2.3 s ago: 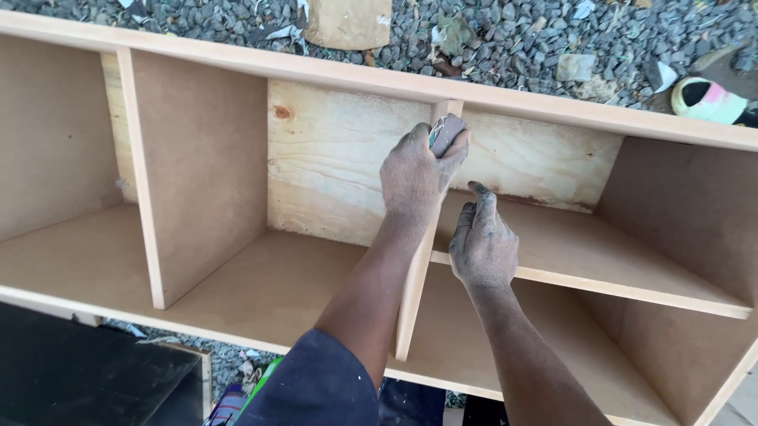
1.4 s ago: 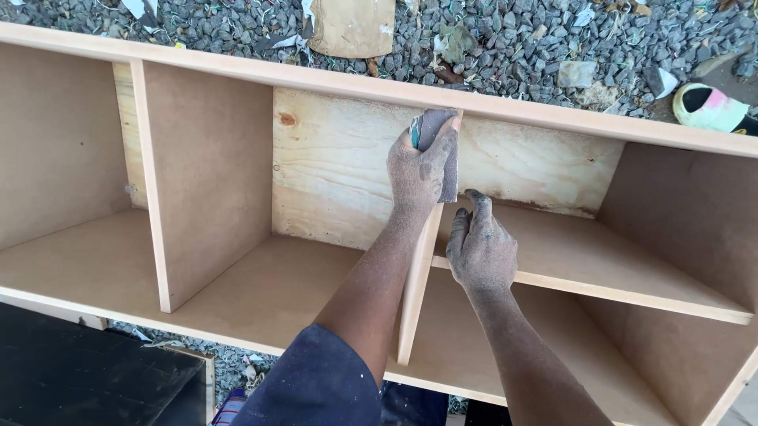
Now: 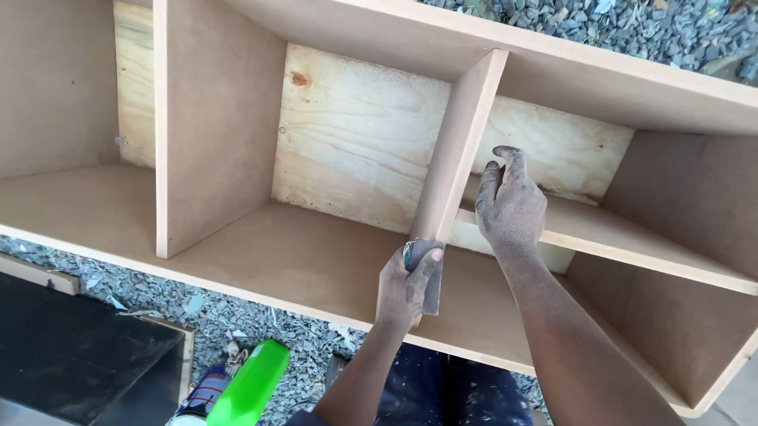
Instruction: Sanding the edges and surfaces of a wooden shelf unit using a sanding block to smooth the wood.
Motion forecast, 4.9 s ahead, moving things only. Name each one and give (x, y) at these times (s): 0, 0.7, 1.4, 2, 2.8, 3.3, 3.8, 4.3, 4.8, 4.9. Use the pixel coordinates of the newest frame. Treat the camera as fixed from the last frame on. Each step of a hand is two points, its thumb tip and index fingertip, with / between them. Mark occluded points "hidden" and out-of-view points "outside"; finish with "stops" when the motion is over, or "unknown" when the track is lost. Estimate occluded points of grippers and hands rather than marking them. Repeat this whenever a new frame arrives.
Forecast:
sandpaper-wrapped sanding block: (425, 272) (440, 271) (433, 269) (441, 275) (431, 279) (419, 318) (452, 268) (475, 184) (427, 161) (425, 171)
left hand: (440, 246)/(428, 264) (403, 275)/(420, 284) (394, 284)/(389, 303) (388, 285)/(384, 308) (378, 276)/(380, 302) (377, 276)/(379, 294) (375, 280)/(379, 300) (375, 273)/(379, 292) stops
right hand: (494, 167)/(497, 154) (451, 300)/(437, 262) (433, 277)/(440, 271) (426, 280)/(446, 280) (423, 285)/(436, 281) (421, 328)/(422, 317) (431, 266)/(467, 262) (466, 172)/(489, 172) (425, 155)/(426, 124) (412, 152)/(423, 138)

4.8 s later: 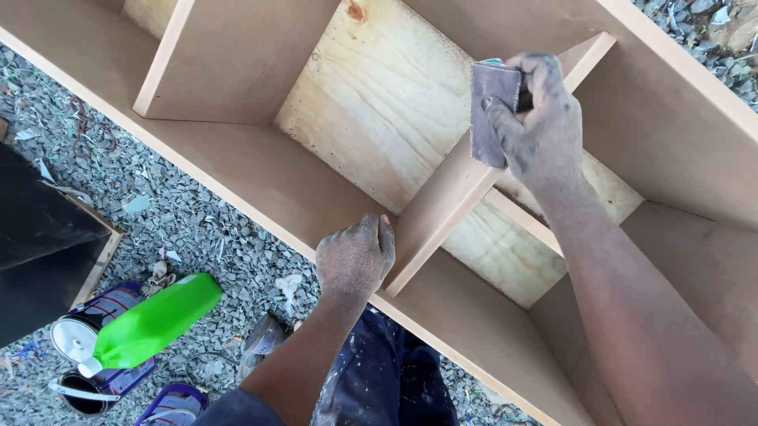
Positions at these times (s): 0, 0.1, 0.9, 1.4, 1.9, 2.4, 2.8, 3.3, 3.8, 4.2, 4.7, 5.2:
sandpaper-wrapped sanding block: (493, 109) (484, 121) (480, 115) (515, 90) (479, 213) (435, 242) (460, 255) (560, 212) (585, 177) (562, 63) (572, 46) (483, 209)
left hand: (383, 220)/(374, 244) (380, 219)/(372, 240) (467, 194)/(464, 172) (469, 213)/(472, 180) (424, 178)/(448, 204) (410, 155)/(450, 207) (449, 248)/(439, 211) (515, 184)/(487, 184) (518, 140)/(506, 136) (502, 146)/(503, 133) (481, 194)/(458, 176) (395, 232)/(381, 249)
right hand: (495, 101)/(513, 65) (483, 92)/(500, 82) (484, 99)/(494, 77) (531, 67)/(552, 43) (471, 222)/(470, 196) (407, 248)/(421, 234) (448, 268)/(456, 237) (562, 202)/(555, 194) (585, 152)/(607, 149) (526, 51)/(595, 73) (539, 53)/(624, 33) (462, 208)/(470, 208)

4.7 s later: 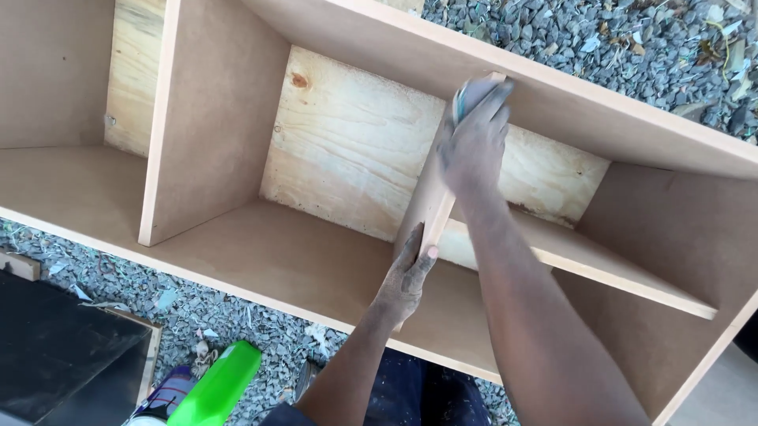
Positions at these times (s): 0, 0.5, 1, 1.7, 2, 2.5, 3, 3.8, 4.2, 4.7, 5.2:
sandpaper-wrapped sanding block: (474, 99) (444, 251) (418, 316) (404, 315) (415, 299) (408, 315) (427, 280) (433, 270) (454, 253) (427, 287) (415, 311)
left hand: (434, 247)/(421, 221) (384, 281)/(377, 297) (372, 278)/(370, 296) (369, 279)/(370, 296) (369, 282)/(370, 302) (371, 283)/(371, 301) (368, 282)/(370, 299) (371, 286)/(370, 301) stops
right hand: (449, 112)/(510, 80) (426, 257)/(435, 251) (419, 329)/(425, 318) (403, 320)/(412, 310) (406, 305)/(412, 297) (400, 325)/(415, 310) (420, 288)/(436, 285) (424, 276)/(437, 273) (438, 253)/(458, 250) (418, 296)/(436, 292) (408, 324)/(425, 316)

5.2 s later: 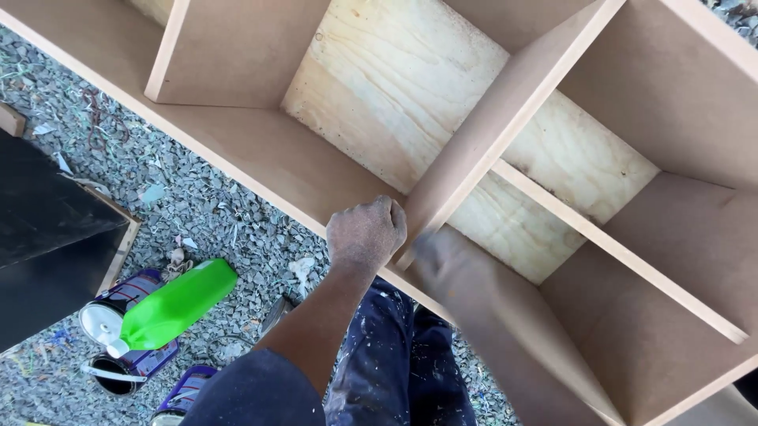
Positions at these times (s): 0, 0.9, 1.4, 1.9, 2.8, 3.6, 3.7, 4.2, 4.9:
sandpaper-wrapped sanding block: (426, 251) (489, 184) (420, 261) (414, 267) (413, 269) (410, 271) (410, 270) (450, 249) (420, 261)
left hand: (391, 207)/(385, 227) (383, 212)/(386, 228) (385, 207)/(382, 225) (386, 205)/(382, 226) (391, 202)/(383, 228) (424, 237)/(387, 230) (423, 232)/(386, 229) (414, 206)/(387, 224) (412, 205)/(387, 225)
right hand: (416, 262)/(434, 260) (469, 176)/(491, 181) (408, 269)/(437, 247) (393, 280)/(428, 253) (397, 276)/(426, 259) (392, 291)/(422, 256) (396, 291)/(423, 253) (437, 253)/(435, 246) (415, 267)/(430, 255)

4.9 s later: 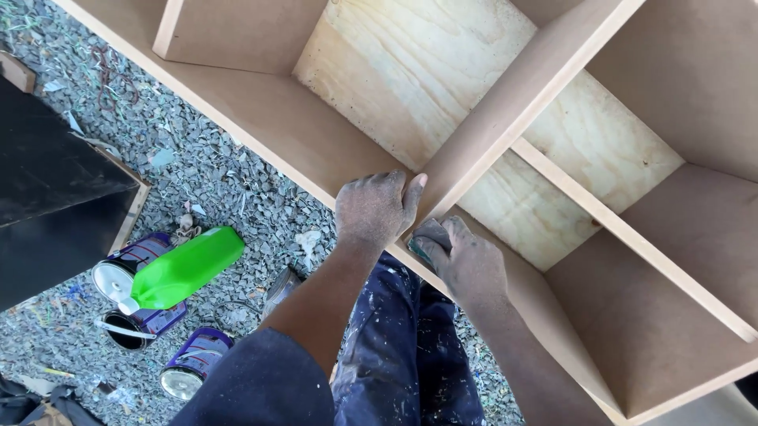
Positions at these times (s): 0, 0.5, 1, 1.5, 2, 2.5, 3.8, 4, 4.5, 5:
sandpaper-wrapped sanding block: (429, 240) (429, 236) (447, 221) (425, 235) (426, 232) (426, 231) (518, 146) (421, 229) (419, 225) (414, 218)
left hand: (425, 183)/(397, 202) (422, 181)/(397, 200) (422, 182)/(396, 203) (424, 190)/(398, 212) (419, 182)/(400, 209) (420, 180)/(394, 210) (423, 182)/(393, 213) (422, 181)/(389, 212) (411, 161)/(393, 206) (417, 156)/(396, 196)
right hand: (423, 246)/(439, 235) (420, 247)/(437, 242) (434, 221)/(455, 224) (411, 245)/(433, 239) (414, 242)/(438, 243) (408, 237)/(437, 243) (502, 151)/(530, 162) (412, 241)/(442, 236) (413, 239)/(439, 234) (406, 226)/(429, 237)

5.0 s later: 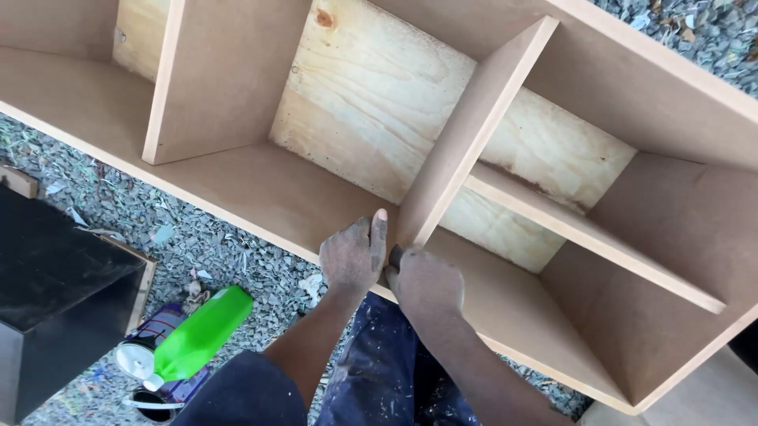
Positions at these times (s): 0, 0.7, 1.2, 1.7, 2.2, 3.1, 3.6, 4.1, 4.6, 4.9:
sandpaper-wrapped sanding block: (394, 260) (497, 146) (492, 123) (495, 131) (542, 62) (527, 68) (528, 69) (485, 164) (530, 59) (470, 163)
left hand: (383, 211)/(375, 244) (428, 170)/(435, 179) (434, 142)/(441, 169) (438, 155)/(445, 177) (429, 160)/(440, 177) (428, 155)/(443, 177) (425, 149)/(444, 176) (407, 150)/(446, 176) (408, 145)/(446, 176) (402, 148)/(446, 175)
right hand: (389, 269)/(411, 274) (482, 140)/(507, 154) (481, 116)/(498, 132) (504, 100)/(497, 128) (558, 38)/(547, 91) (544, 27)/(540, 63) (546, 28)/(550, 69) (489, 142)/(500, 166) (538, 11)/(543, 64) (471, 152)/(501, 173)

